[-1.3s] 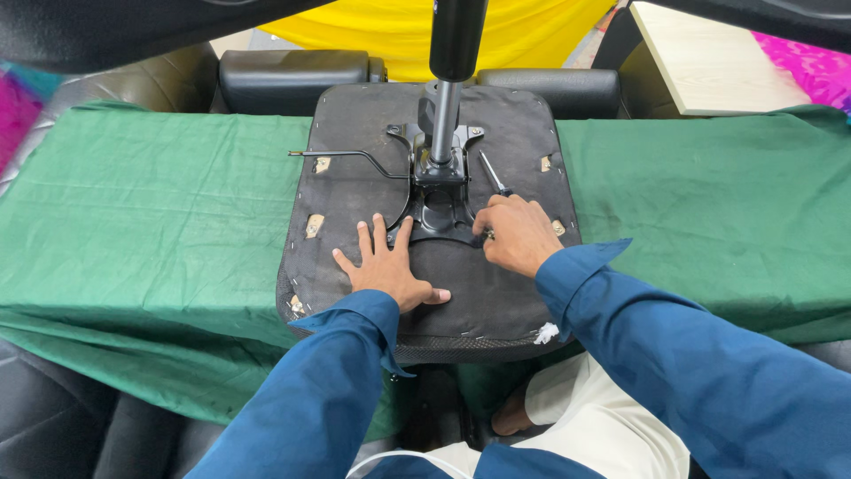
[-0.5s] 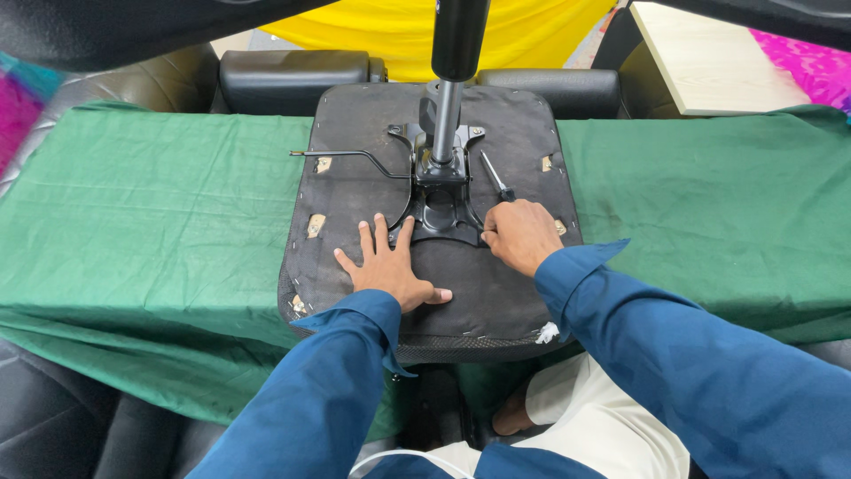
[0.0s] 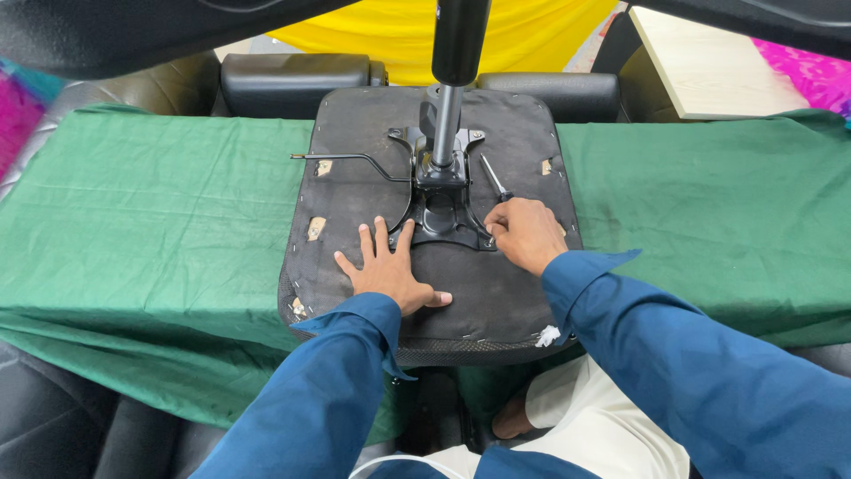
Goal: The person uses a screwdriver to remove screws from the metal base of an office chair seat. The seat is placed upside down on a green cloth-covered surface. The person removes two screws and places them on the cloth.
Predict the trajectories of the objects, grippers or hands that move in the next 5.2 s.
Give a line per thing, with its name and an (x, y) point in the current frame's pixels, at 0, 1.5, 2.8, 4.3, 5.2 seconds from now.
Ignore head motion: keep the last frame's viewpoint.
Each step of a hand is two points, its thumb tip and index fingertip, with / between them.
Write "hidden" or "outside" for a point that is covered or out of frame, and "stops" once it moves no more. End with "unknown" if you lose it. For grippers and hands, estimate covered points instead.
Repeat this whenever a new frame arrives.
black-handled screwdriver: (505, 194) (505, 194) (524, 203) (427, 188) (407, 181)
small silver screw: (491, 238) (637, 213) (625, 217) stops
left hand: (449, 306)/(405, 221) (444, 304)/(406, 218) (444, 305)/(402, 218) (423, 280)/(383, 227) (423, 278)/(385, 226)
right hand: (496, 228)/(492, 224) (609, 231)/(633, 215) (528, 218)/(541, 221) (430, 167)/(455, 128) (401, 165)/(406, 126)

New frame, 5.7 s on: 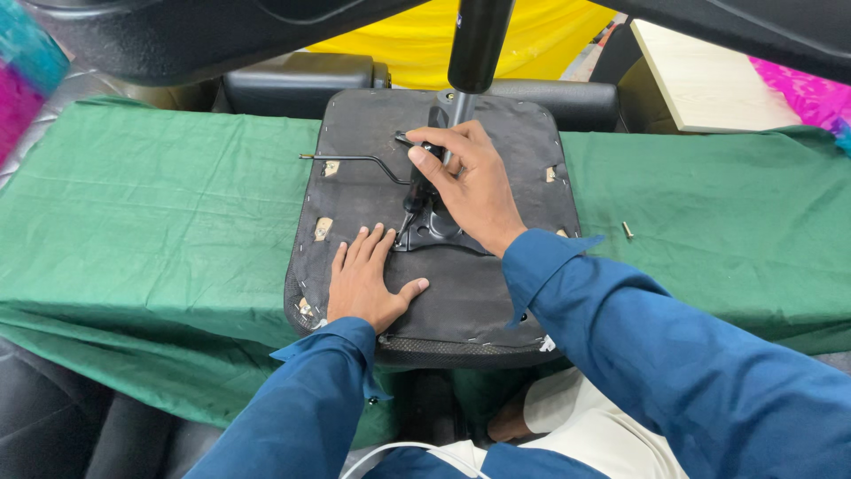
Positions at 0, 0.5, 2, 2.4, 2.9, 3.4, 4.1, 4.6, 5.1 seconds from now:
right hand: (413, 159)/(412, 132) (443, 154)/(434, 140) (415, 158)/(414, 142) (441, 152)/(425, 139) (434, 155)/(419, 137) (419, 162)/(407, 141) (427, 161)/(410, 144) (418, 161)/(406, 142) (430, 162)/(415, 145)

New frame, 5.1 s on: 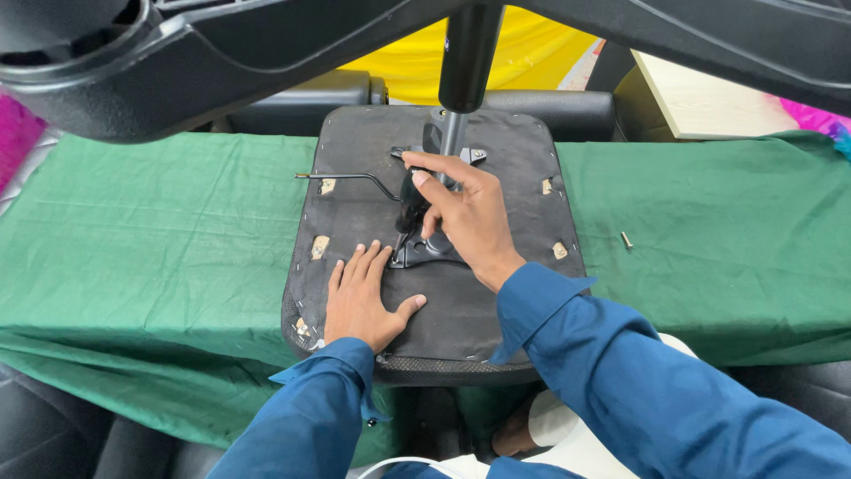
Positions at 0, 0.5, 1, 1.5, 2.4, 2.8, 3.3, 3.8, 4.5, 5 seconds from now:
right hand: (419, 183)/(405, 166) (418, 182)/(403, 159) (411, 178)/(401, 154) (408, 178)/(404, 152) (422, 177)/(407, 163) (428, 181)/(416, 155) (427, 174)/(411, 153) (418, 179)/(412, 149) (413, 176)/(404, 160) (425, 168)/(405, 156)

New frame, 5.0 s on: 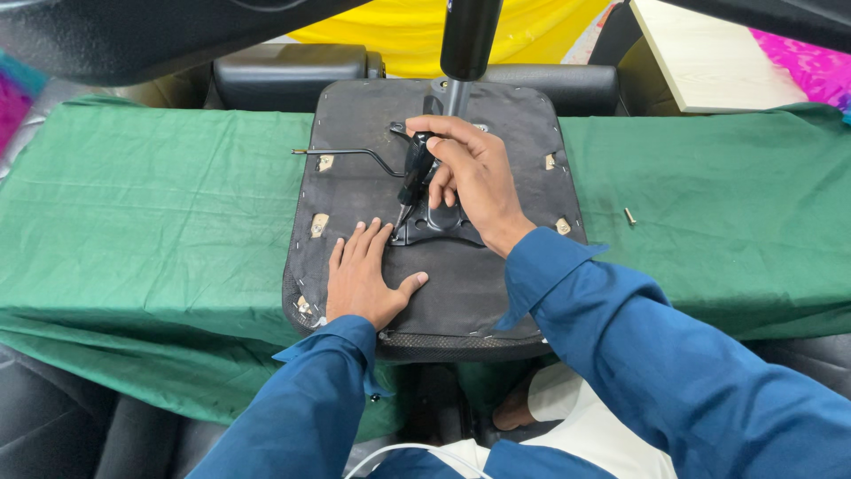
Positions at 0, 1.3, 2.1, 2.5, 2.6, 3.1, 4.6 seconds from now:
right hand: (430, 142)/(408, 129) (418, 151)/(409, 138) (411, 155)/(410, 136) (438, 133)/(423, 127) (432, 136)/(421, 129) (423, 140)/(415, 131) (417, 145)/(412, 133)

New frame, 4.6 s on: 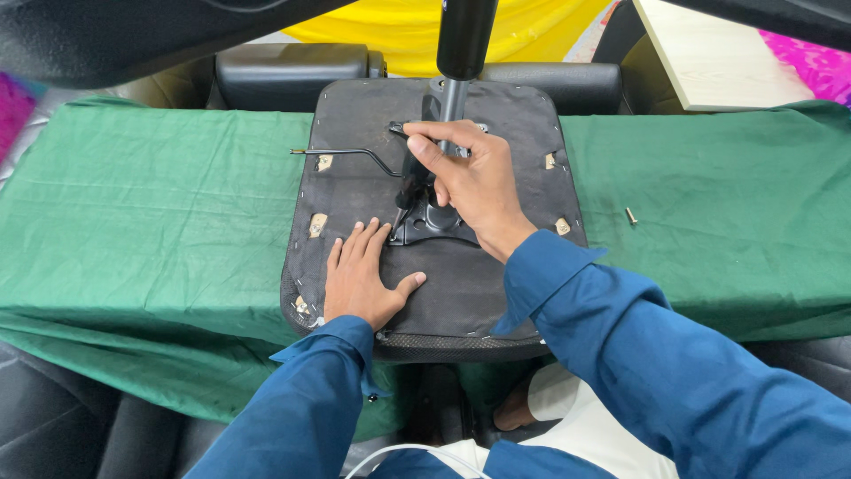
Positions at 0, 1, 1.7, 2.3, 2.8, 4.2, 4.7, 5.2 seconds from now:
right hand: (414, 145)/(409, 132) (417, 146)/(411, 123) (430, 139)/(414, 120) (431, 141)/(417, 116) (423, 148)/(420, 120) (426, 145)/(414, 133) (437, 136)/(421, 124) (447, 132)/(430, 117)

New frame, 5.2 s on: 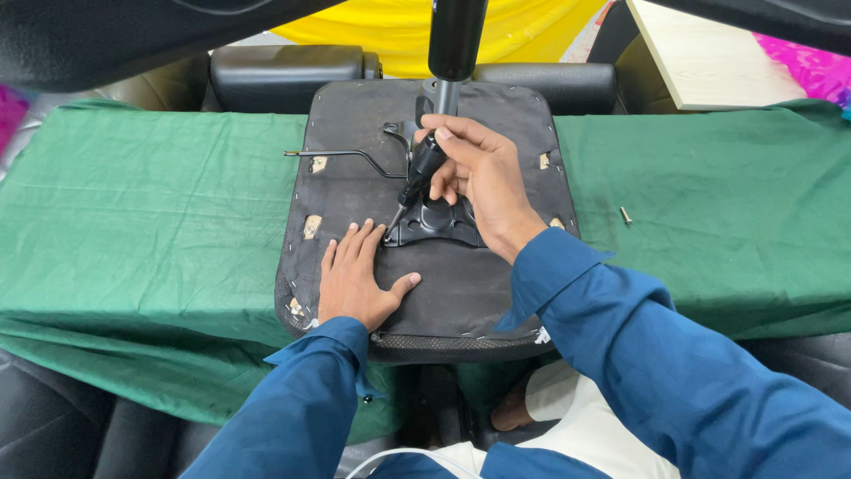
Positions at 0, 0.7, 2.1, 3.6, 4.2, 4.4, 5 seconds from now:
right hand: (441, 133)/(424, 119) (446, 133)/(426, 121) (415, 150)/(411, 133) (423, 151)/(411, 132) (427, 147)/(415, 126) (417, 148)/(414, 129) (417, 170)/(420, 129)

